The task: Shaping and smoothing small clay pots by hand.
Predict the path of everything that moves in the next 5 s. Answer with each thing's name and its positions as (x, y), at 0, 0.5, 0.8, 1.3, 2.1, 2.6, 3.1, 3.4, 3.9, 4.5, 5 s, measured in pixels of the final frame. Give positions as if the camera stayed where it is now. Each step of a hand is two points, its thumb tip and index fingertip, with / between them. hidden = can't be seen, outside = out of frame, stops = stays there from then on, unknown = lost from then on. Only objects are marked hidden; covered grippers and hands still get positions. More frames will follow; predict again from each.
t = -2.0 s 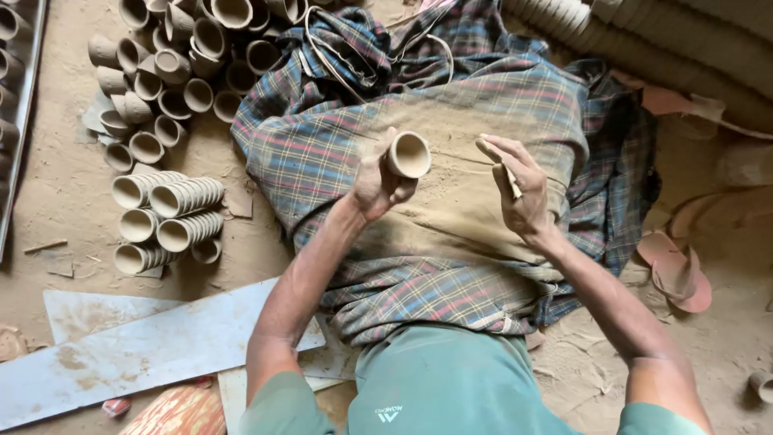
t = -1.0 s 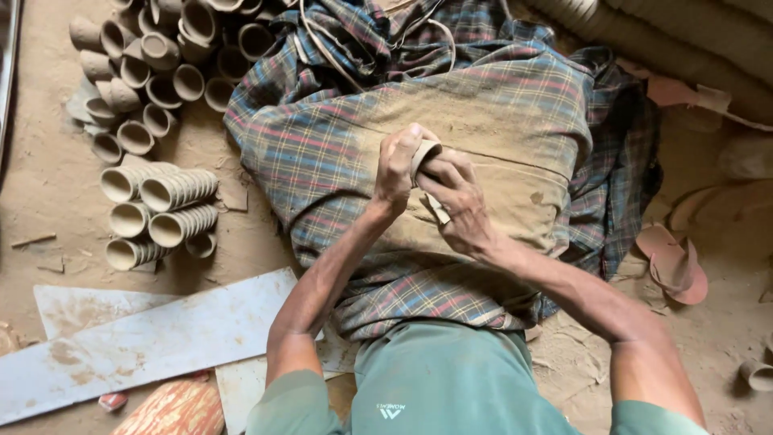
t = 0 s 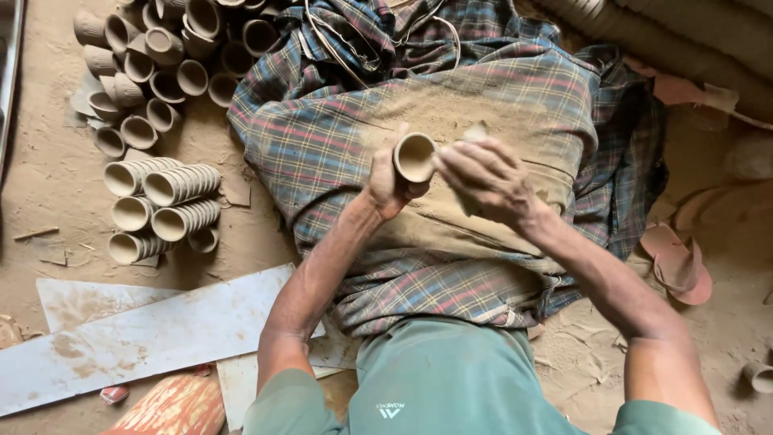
small smooth clay cup: (415, 158) (431, 152) (433, 147) (435, 145) (441, 136) (451, 129) (282, 218) (255, 238) (209, 253) (199, 250) (190, 243)
worn sanding pad: (473, 143) (457, 176) (451, 179) (455, 174) (457, 183) (457, 160) (466, 148) (471, 138) (479, 136) (478, 145) (495, 152)
left hand: (398, 123)/(428, 152) (420, 144)/(424, 125) (436, 145)/(444, 133) (444, 162)/(446, 132) (439, 120)/(448, 122) (464, 122)/(435, 110) (240, 209)/(268, 196) (223, 253)/(229, 233) (213, 257)/(208, 259) (182, 240)/(182, 240) (212, 120)/(185, 87)
right hand: (448, 169)/(438, 152) (440, 174)/(424, 172) (456, 167)/(441, 164) (453, 160)/(443, 164) (459, 162)/(450, 176) (470, 121)/(448, 123) (478, 128)/(456, 125) (479, 117)/(457, 115) (485, 116)/(469, 124) (485, 124)/(464, 123) (503, 132)/(478, 128)

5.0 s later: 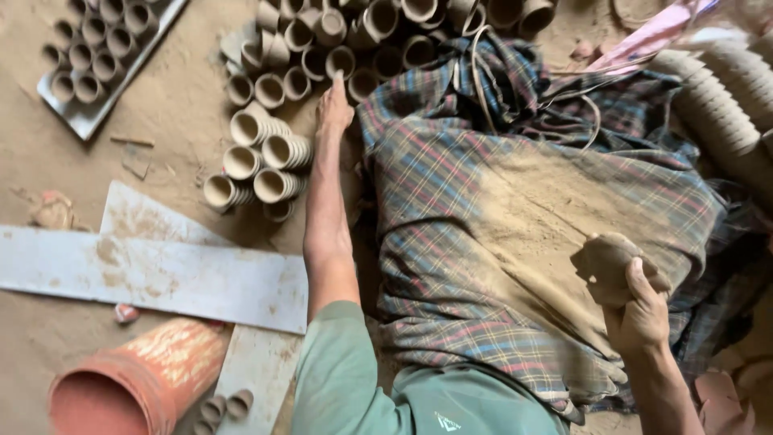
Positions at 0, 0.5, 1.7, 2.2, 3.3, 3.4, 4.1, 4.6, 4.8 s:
small ribbed clay cup: (341, 63) (339, 85) (497, 259) (510, 262) (539, 239) (533, 233) (543, 239) (558, 233) (570, 259)
worn sanding pad: (616, 268) (611, 256) (595, 279) (573, 280) (591, 263) (592, 262) (585, 260) (584, 257) (587, 244)
left hand: (344, 104)/(338, 68) (315, 92)/(334, 91) (468, 255)/(489, 239) (481, 261)/(497, 241) (526, 230)/(537, 224) (514, 219)/(530, 236) (517, 238)/(527, 254) (541, 248)/(536, 237) (536, 272)/(551, 267)
right hand: (636, 255)/(607, 238) (635, 247)/(611, 229) (619, 270)/(588, 254) (588, 272)/(558, 250) (620, 263)/(595, 234) (620, 262)/(597, 233) (615, 261)/(592, 235) (603, 252)/(582, 225) (609, 246)/(586, 221)

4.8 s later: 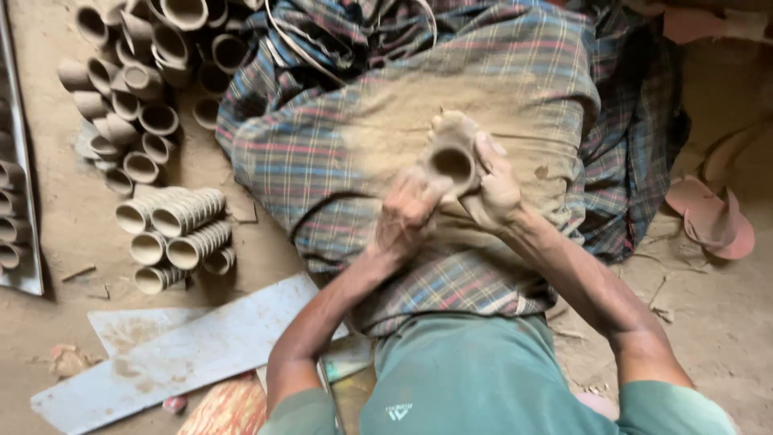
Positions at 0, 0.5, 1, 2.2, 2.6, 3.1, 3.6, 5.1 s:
small ribbed clay cup: (451, 166) (412, 187) (452, 163) (469, 159) (470, 168) (463, 168) (444, 149) (468, 157)
worn sanding pad: (460, 140) (467, 150) (459, 140) (490, 159) (490, 168) (484, 169) (485, 155) (469, 188)
left hand: (438, 192)/(446, 181) (387, 175)/(418, 170) (460, 190)/(449, 149) (471, 179)/(453, 136) (477, 181)/(457, 138) (471, 182)/(455, 146) (437, 158)/(439, 119) (466, 117)/(476, 144)
right hand: (479, 129)/(447, 117) (483, 133)/(452, 121) (478, 151)/(445, 124) (498, 121)/(458, 126) (493, 157)/(459, 124) (488, 104)/(454, 115) (507, 76)/(480, 107) (476, 159)/(466, 145)

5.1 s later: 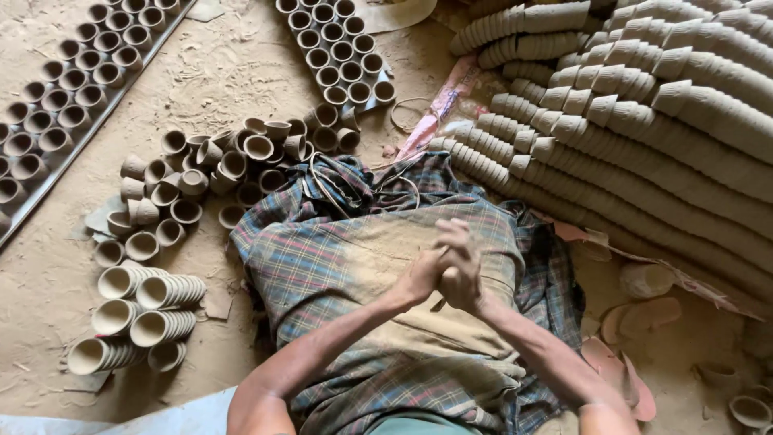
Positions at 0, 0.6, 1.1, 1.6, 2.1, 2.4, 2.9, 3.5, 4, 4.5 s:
small ribbed clay cup: (447, 271) (450, 278) (454, 274) (450, 278) (468, 288) (429, 245) (456, 261) (457, 273) stops
worn sanding pad: (452, 283) (460, 279) (462, 285) (461, 281) (483, 296) (447, 253) (467, 269) (474, 276) (459, 282) (468, 282)
left hand: (445, 248)/(447, 273) (461, 294)/(450, 272) (449, 253)/(451, 260) (458, 294)/(451, 265) (464, 286)/(459, 273) (424, 247)/(419, 227) (457, 258)/(448, 252) (462, 292)/(451, 266) (454, 258)/(464, 254) (464, 290)/(453, 261)
right hand: (460, 258)/(450, 256) (449, 241)/(421, 246) (480, 244)/(460, 252) (450, 244)/(437, 259) (463, 254)/(439, 256) (466, 265)/(443, 266) (457, 223)/(435, 219) (451, 253)/(447, 246) (461, 258)/(452, 253) (440, 246)/(427, 257)

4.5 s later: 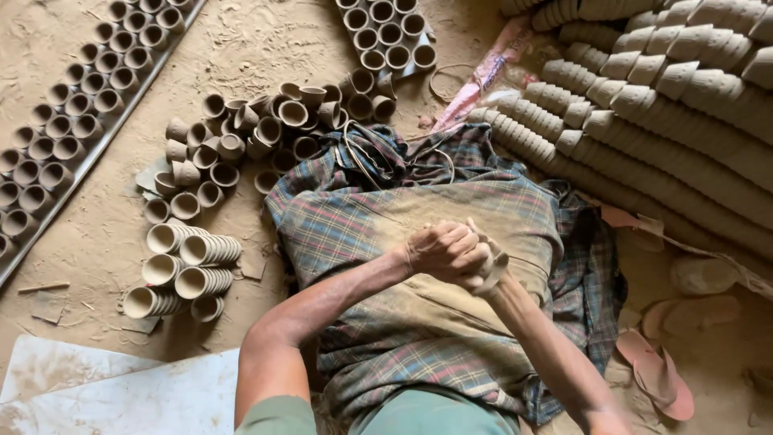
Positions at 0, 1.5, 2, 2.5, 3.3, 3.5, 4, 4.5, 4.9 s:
small ribbed clay cup: (478, 259) (494, 264) (495, 262) (493, 264) (494, 267) (494, 268) (495, 270) (495, 274) (476, 258)
worn sanding pad: (493, 268) (507, 281) (514, 273) (516, 267) (511, 277) (510, 280) (507, 285) (505, 289) (480, 272)
right hand: (467, 230)/(452, 239) (496, 215)/(499, 236) (493, 214)/(493, 233) (483, 221)/(477, 234) (468, 234)/(455, 239) (471, 237)/(456, 240) (483, 236)/(465, 232) (494, 225)/(478, 235) (491, 237)/(476, 239)

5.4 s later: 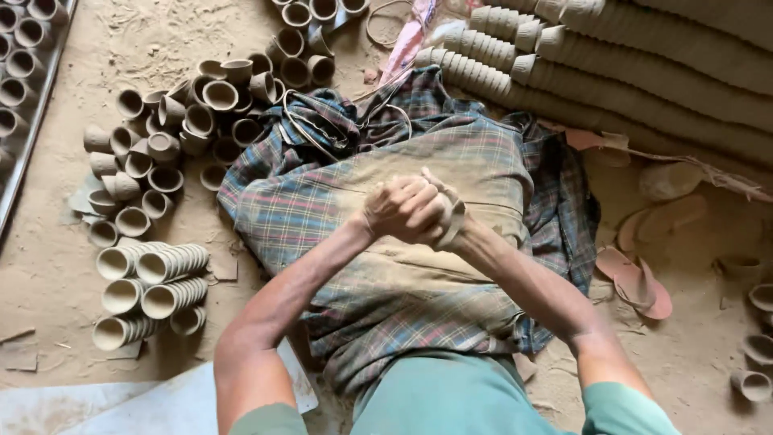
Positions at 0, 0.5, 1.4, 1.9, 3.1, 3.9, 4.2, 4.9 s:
worn sanding pad: (449, 220) (431, 228) (439, 231) (449, 236) (436, 227) (455, 213) (431, 232) (438, 233)
left hand: (444, 213)/(435, 196) (423, 188)/(432, 204) (445, 212)/(437, 203) (429, 207)/(435, 218) (438, 228)/(427, 206) (447, 191)/(437, 181) (430, 227)/(435, 212) (440, 234)/(431, 208)
right hand: (454, 170)/(431, 162) (448, 183)/(431, 191) (446, 174)/(413, 179) (463, 184)/(434, 194) (442, 171)/(425, 181) (457, 155)/(440, 173) (424, 210)/(423, 190) (423, 180)/(409, 192)

